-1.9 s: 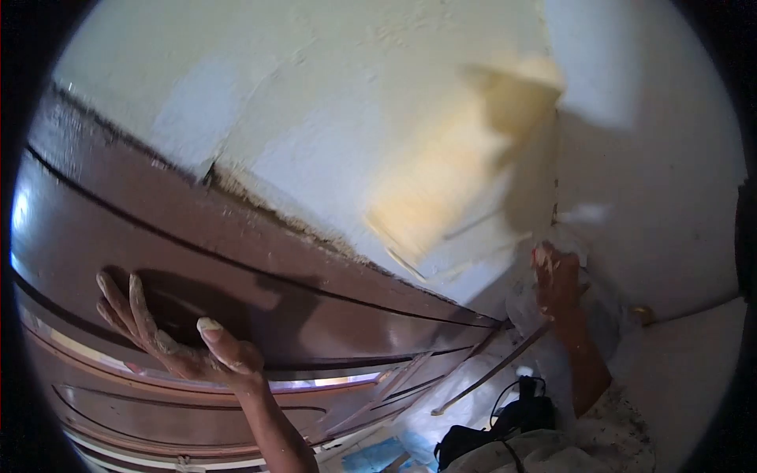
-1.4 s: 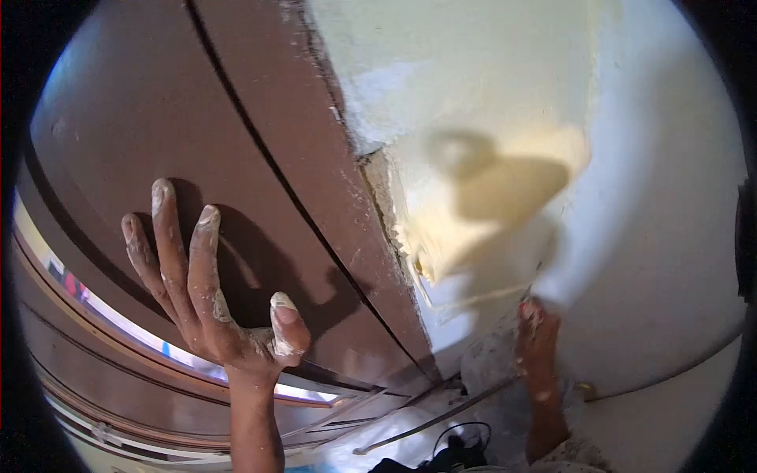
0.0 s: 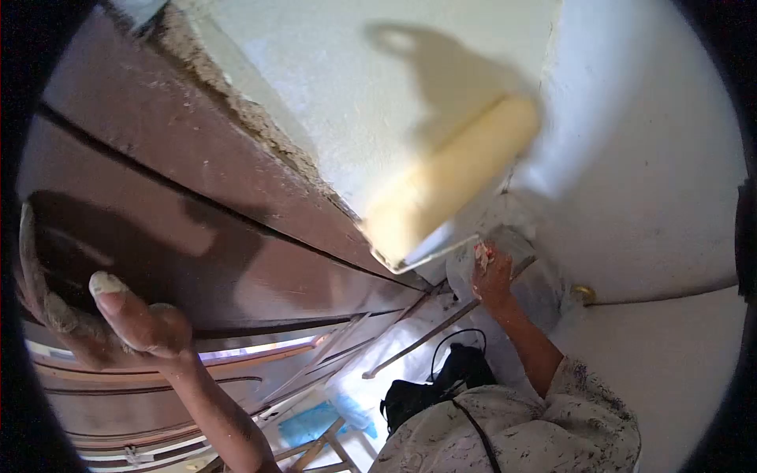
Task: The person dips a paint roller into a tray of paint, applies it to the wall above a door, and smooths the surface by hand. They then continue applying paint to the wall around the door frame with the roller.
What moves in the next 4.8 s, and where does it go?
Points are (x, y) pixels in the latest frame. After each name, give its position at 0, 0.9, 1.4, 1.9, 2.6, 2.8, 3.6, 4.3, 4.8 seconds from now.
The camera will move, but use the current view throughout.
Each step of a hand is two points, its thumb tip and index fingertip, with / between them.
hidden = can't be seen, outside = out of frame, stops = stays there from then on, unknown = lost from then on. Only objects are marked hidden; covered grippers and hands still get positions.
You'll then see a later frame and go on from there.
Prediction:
paint roller with red handle: (450, 180) (446, 243) (425, 161) outside hidden hidden outside hidden hidden
left hand: (103, 286)/(58, 248) (85, 281)/(66, 220) (113, 271)/(41, 189) unknown
right hand: (471, 249)/(480, 247) (481, 296)/(487, 292) (482, 244)/(484, 244) (483, 116)/(495, 121) unknown

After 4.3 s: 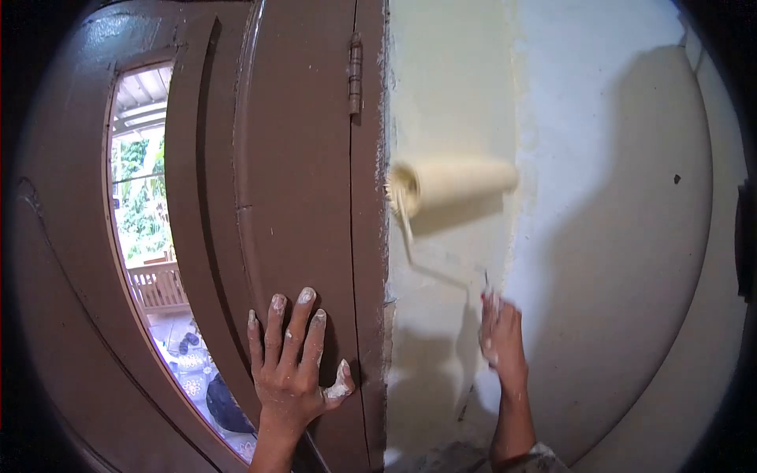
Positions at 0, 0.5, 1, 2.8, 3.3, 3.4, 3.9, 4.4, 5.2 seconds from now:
paint roller with red handle: (450, 187) (494, 77) (504, 354) hidden hidden hidden (461, 343) (460, 294) (450, 418)
left hand: (339, 362)/(317, 321) (335, 358)/(315, 317) (327, 349)/(307, 311) unknown
right hand: (485, 304)/(488, 303) (502, 120)/(494, 164) (526, 296)/(514, 322) unknown

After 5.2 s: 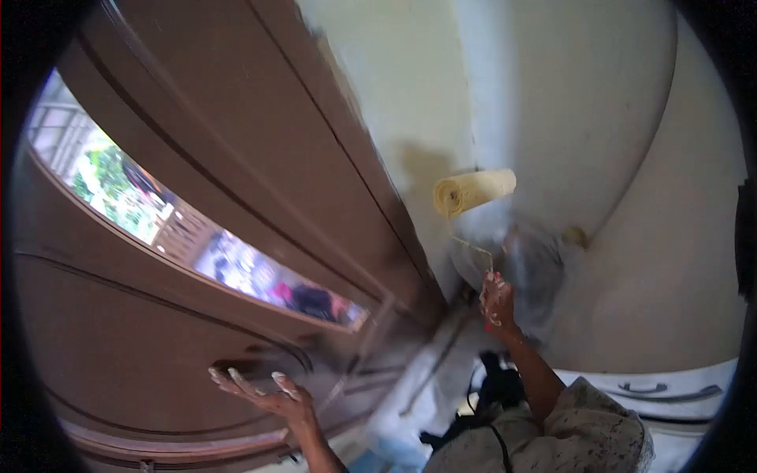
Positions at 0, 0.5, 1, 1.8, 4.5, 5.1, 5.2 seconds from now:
paint roller with red handle: (473, 193) (474, 262) (462, 228) (452, 151) (396, 33) (400, 63) (404, 80)
left hand: (280, 373)/(234, 366) (438, 465)/(435, 463) (409, 427)/(411, 423) (411, 430)/(413, 428) (412, 433)/(415, 432) (417, 434)/(420, 432) (420, 431)/(419, 427)
right hand: (486, 278)/(486, 295) (495, 320)/(500, 332) (518, 257)/(526, 254) (518, 187)/(531, 183) (473, 114)/(484, 131) (484, 137)/(489, 148) (481, 152)/(486, 162)

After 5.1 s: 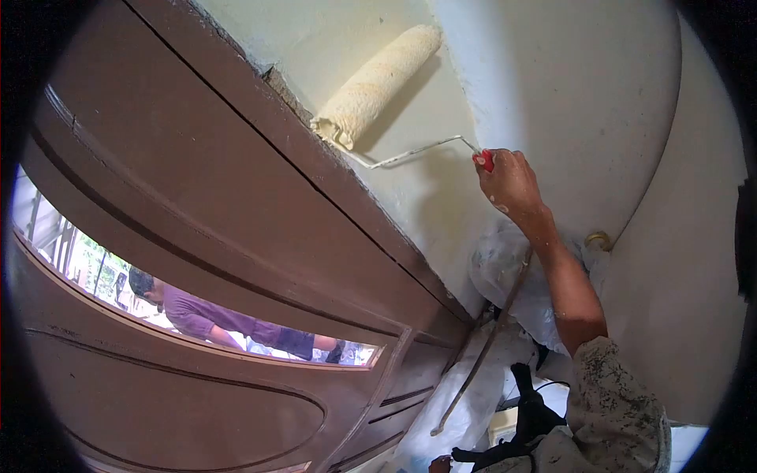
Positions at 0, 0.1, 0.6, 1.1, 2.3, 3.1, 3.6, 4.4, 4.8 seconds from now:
paint roller with red handle: (376, 89) (386, 105) (377, 82) (449, 210) (496, 434) (535, 428) (518, 432) (512, 420) (511, 427)
long wooden stick: (491, 337) (491, 337) (491, 337) (491, 337) (491, 337) (491, 337) (458, 388) (417, 419) (432, 450)
left hand: (444, 456)/(447, 454) (447, 454)/(446, 449) (438, 457)/(438, 455) (441, 457)/(446, 455) outside outside (458, 394)/(450, 391) (416, 408)/(414, 402) (395, 457)/(397, 454)
right hand: (483, 159)/(491, 170) (482, 176)/(489, 185) (466, 162)/(480, 179) (511, 257)/(519, 258) outside (568, 463)/(576, 462) (533, 446)/(535, 451) (514, 442)/(519, 443) (517, 452)/(521, 453)

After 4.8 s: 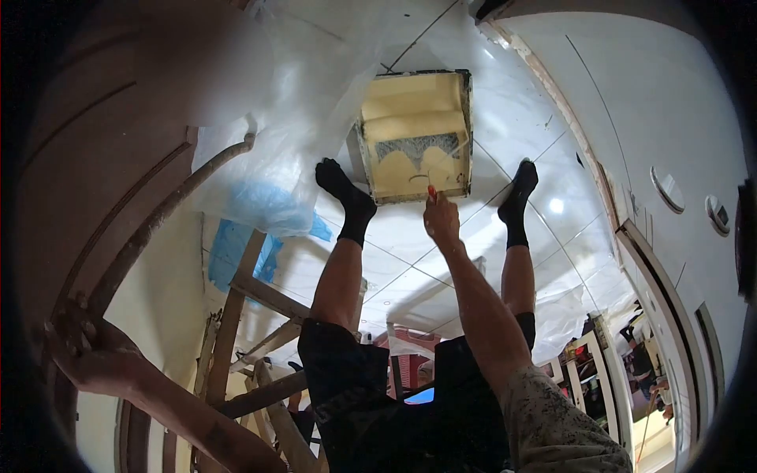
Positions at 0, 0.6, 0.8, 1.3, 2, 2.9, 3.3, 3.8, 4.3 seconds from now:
paint roller with red handle: (413, 128) (409, 113) (416, 155) (411, 135) (409, 118) (415, 162) (408, 130) (417, 162) (407, 121)
long wooden stick: (130, 254) (143, 278) (142, 278) (143, 274) (142, 278) (138, 302) (140, 307) (139, 304) (145, 296)
left hand: (55, 332)/(62, 310) (83, 365)/(96, 356) (85, 366)/(97, 357) (86, 366)/(96, 357) (84, 364)/(89, 346) (94, 365)/(109, 375) (101, 371)/(114, 377) (95, 366)/(109, 376) (94, 364)/(111, 381)
right hand: (428, 197)/(434, 200) (419, 190)/(427, 190) (426, 221)/(435, 225) (424, 208)/(426, 211) (421, 190)/(427, 188) (427, 221)/(433, 222) (420, 205)/(427, 205) (429, 219)/(434, 220) (416, 187)/(422, 189)

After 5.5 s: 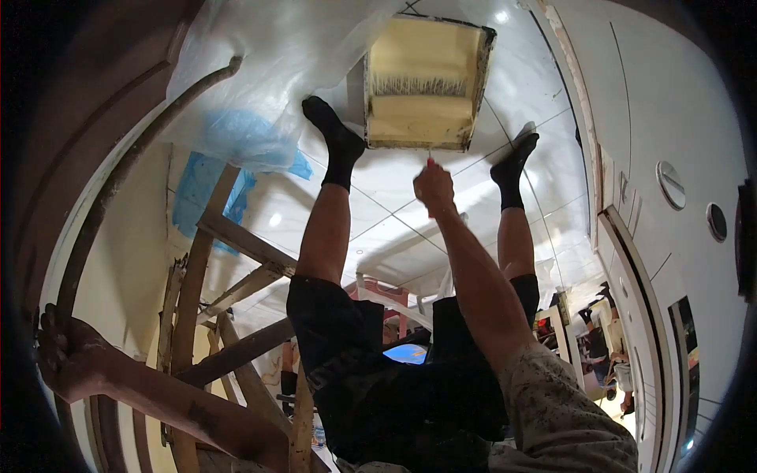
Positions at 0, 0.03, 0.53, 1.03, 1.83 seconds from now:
paint roller with red handle: (422, 110) (421, 104) (420, 107) (426, 74) (425, 108)
long wooden stick: (88, 231) (89, 232) (91, 235) (112, 209) (79, 281)
right hand: (422, 172)/(427, 172) (422, 169)/(426, 167) (422, 175)/(425, 178) (428, 150)/(431, 151) (427, 176)/(429, 176)

